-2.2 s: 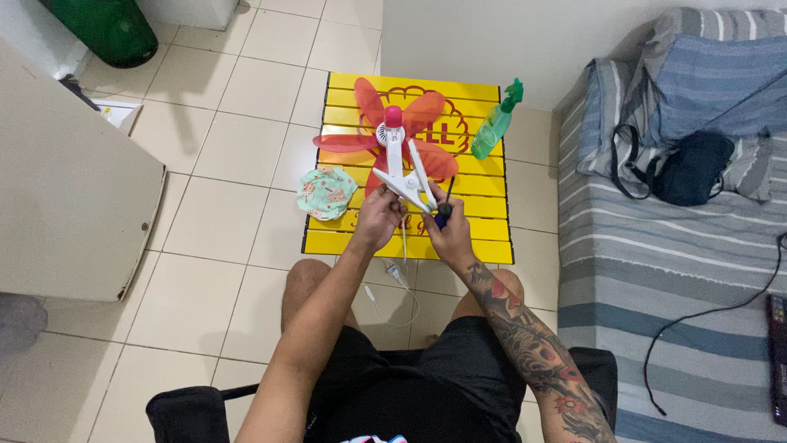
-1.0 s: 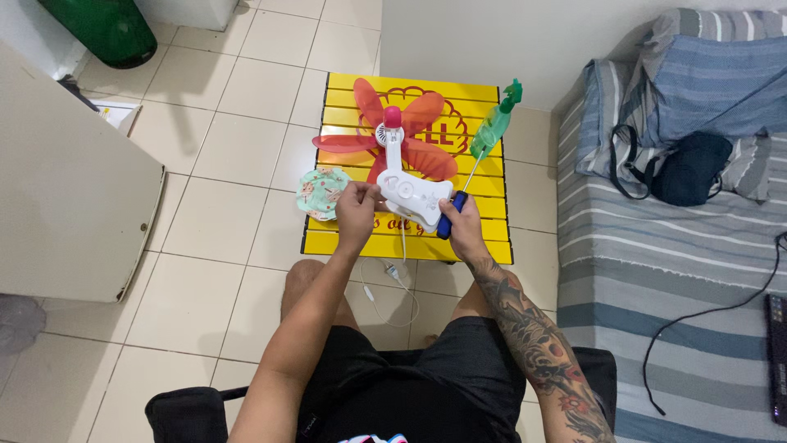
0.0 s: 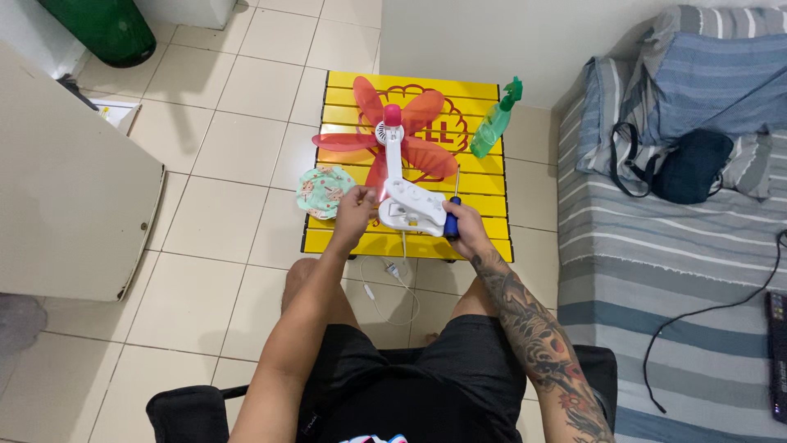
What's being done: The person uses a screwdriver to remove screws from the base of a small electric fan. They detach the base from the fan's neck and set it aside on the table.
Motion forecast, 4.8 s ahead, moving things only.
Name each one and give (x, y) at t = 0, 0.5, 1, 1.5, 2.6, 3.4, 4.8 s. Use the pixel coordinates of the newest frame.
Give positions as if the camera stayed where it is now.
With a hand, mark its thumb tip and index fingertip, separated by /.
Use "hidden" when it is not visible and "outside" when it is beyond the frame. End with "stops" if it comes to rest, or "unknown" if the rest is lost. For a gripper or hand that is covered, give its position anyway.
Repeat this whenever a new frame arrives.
white clip-on fan base: (413, 208) (409, 213) (397, 228) (381, 222) (382, 224) (390, 227) (410, 228)
blue-handled screwdriver: (454, 209) (447, 208) (432, 213) (442, 214) (448, 226) (451, 200) (436, 205)
left hand: (373, 191)/(376, 193) (379, 203)/(384, 209) (375, 205)/(376, 212) (356, 194)/(356, 197) (357, 190)/(359, 192) (369, 198)/(371, 204) (381, 203)/(386, 209)
right hand: (447, 203)/(438, 204) (438, 208)/(436, 201) (427, 229)/(428, 211) (445, 227)/(449, 210) (453, 224)/(456, 208) (463, 210)/(454, 215) (426, 223)/(426, 222)

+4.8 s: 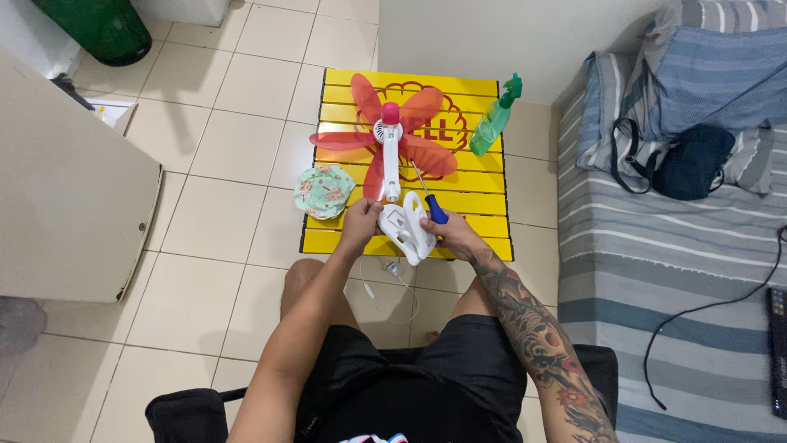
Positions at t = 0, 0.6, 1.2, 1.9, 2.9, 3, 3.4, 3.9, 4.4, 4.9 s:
white clip-on fan base: (407, 228) (412, 216) (413, 214) (410, 205) (362, 180) (364, 177) (407, 177) (438, 184) (443, 193) (441, 191)
blue-handled screwdriver: (433, 204) (435, 195) (435, 194) (434, 188) (440, 184) (447, 183) (456, 182) (478, 185) stops
left hand: (378, 203)/(383, 209) (383, 201)/(376, 215) (382, 216)/(372, 213) (389, 211)/(369, 211) (349, 198)/(343, 195) (351, 196)/(335, 206) (393, 196)/(388, 186) (416, 203)/(413, 185) (421, 212)/(411, 202) (416, 200)/(412, 190)
right hand: (423, 222)/(423, 221) (429, 202)/(421, 209) (431, 209)/(415, 203) (429, 202)/(417, 197) (428, 195)/(436, 197) (434, 194)/(440, 194) (444, 180)/(436, 177) (461, 188)/(455, 174) (464, 198)/(458, 184) (463, 196)/(456, 182)

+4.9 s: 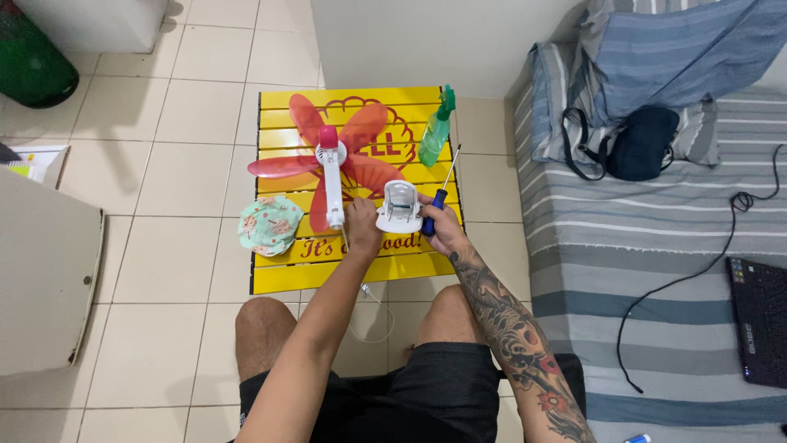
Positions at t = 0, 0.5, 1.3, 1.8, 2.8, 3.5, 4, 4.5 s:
white clip-on fan base: (398, 208) (408, 206) (384, 217) (373, 230) (367, 238) (367, 243) (372, 241) (373, 240)
blue-handled screwdriver: (438, 202) (446, 204) (422, 217) (413, 219) (407, 219) (387, 219) (395, 212) (399, 211)
left hand: (375, 218)/(370, 209) (371, 206)/(369, 203) (378, 215)/(364, 211) (370, 227)/(359, 216) (360, 227)/(334, 229) (361, 236)/(335, 232) (328, 208)/(338, 217) (348, 225)/(360, 212)
right hand: (420, 211)/(412, 196) (428, 213)/(421, 200) (404, 228)/(391, 225) (396, 237)/(382, 231) (391, 235)/(380, 227) (372, 244)/(378, 237) (375, 236)/(376, 232) (376, 234)/(376, 230)

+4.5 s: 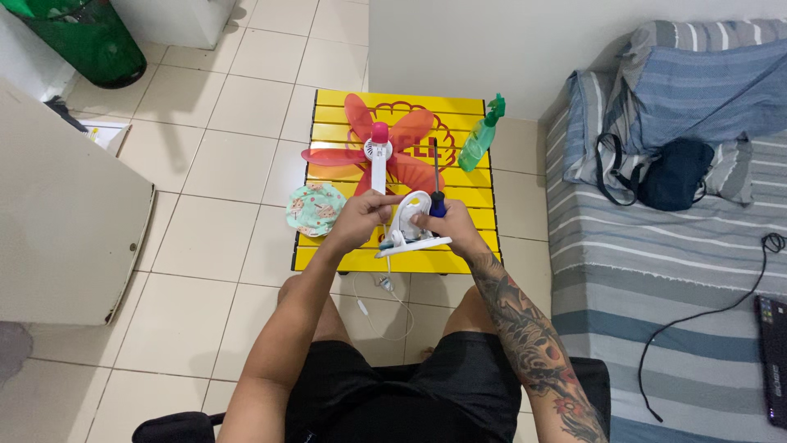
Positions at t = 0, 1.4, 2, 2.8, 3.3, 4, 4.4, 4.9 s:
white clip-on fan base: (411, 226) (409, 221) (401, 228) (400, 234) (399, 232) (377, 242) (369, 237) (376, 234)
blue-handled screwdriver: (438, 202) (434, 203) (425, 208) (421, 211) (418, 212) (407, 219) (412, 215) (407, 206)
left hand: (390, 210)/(401, 200) (395, 220)/(391, 213) (401, 230)/(397, 220) (402, 230)/(390, 214) (397, 227)/(390, 206) (374, 237)/(368, 229) (367, 232)/(363, 225) (375, 228)/(370, 217)
right hand: (415, 221)/(414, 218) (412, 216)/(415, 211) (407, 223)/(414, 220) (406, 228)/(412, 221) (404, 226)/(409, 224) (392, 229)/(392, 228) (398, 223)/(399, 213) (392, 215)/(390, 200)

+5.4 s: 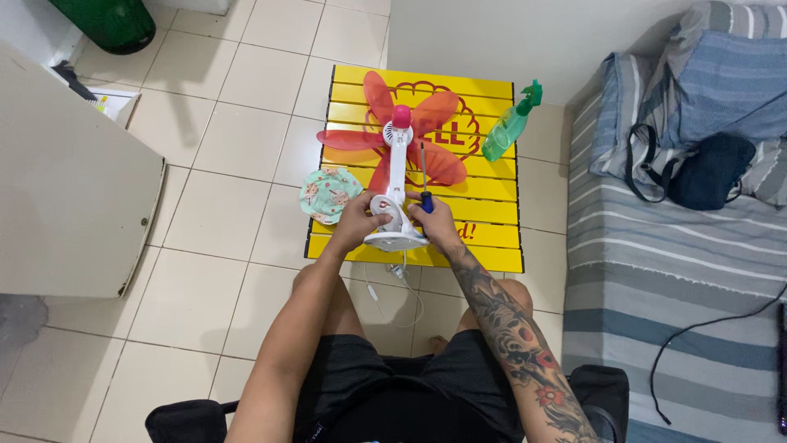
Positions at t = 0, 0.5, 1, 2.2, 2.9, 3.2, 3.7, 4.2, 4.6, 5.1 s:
small white fan with red blades: (398, 138) (397, 140) (397, 140) (397, 140) (399, 141) (402, 138) (417, 131) (420, 146) (414, 152) (421, 161)
white clip-on fan base: (392, 225) (398, 218) (405, 236) (388, 211) (402, 220) (408, 208) (409, 182) (378, 185) (356, 180) (346, 194)
blue-handled screwdriver: (427, 199) (445, 213) (445, 211) (454, 219) (424, 179) (427, 163) (432, 127) (431, 168) (427, 170) (420, 176)
left hand: (389, 219)/(386, 204) (386, 203)/(379, 200) (390, 230)/(389, 218) (385, 213)/(381, 201) (398, 222)/(394, 201) (402, 209)/(400, 189) (403, 190)/(400, 170) (383, 183)/(383, 151) (375, 184)/(380, 163) (358, 189)/(373, 173)
right hand: (411, 207)/(408, 198) (440, 210)/(422, 206) (430, 217)/(419, 210) (440, 228)/(445, 223) (412, 183)/(409, 190) (415, 178)/(403, 182) (418, 165)/(405, 167) (416, 166)/(409, 169) (412, 165)/(402, 170) (400, 173)/(391, 170)

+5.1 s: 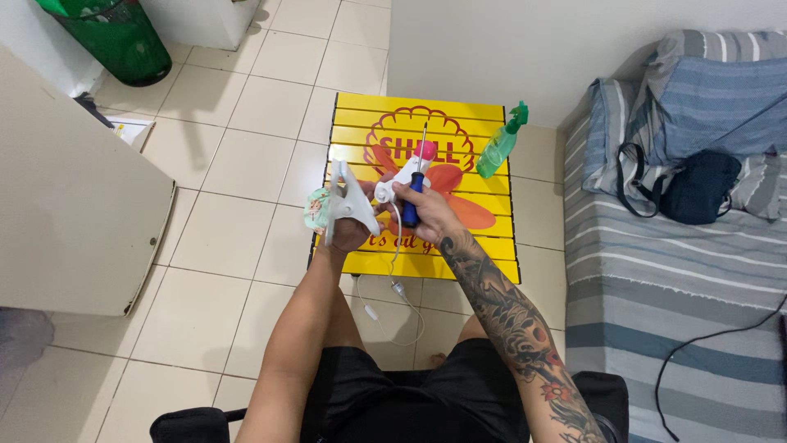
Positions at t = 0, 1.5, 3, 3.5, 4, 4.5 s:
small white fan with red blades: (416, 171) (413, 173) (400, 162) (403, 156) (391, 146) (397, 147)
white clip-on fan base: (347, 203) (343, 211) (399, 214) (425, 214) (436, 202) (440, 200)
blue-handled screwdriver: (416, 186) (401, 195) (414, 155) (447, 161) (503, 239) (496, 249)
left hand: (358, 198)/(372, 184) (344, 197)/(365, 185) (397, 219)/(391, 194) (419, 214)/(414, 188) (419, 200)/(419, 190) (426, 199)/(422, 191)
right hand: (396, 183)/(389, 181) (382, 195)/(376, 197) (404, 190)/(392, 189) (431, 201)/(428, 191) (507, 254)/(510, 234) (497, 262)/(499, 241)

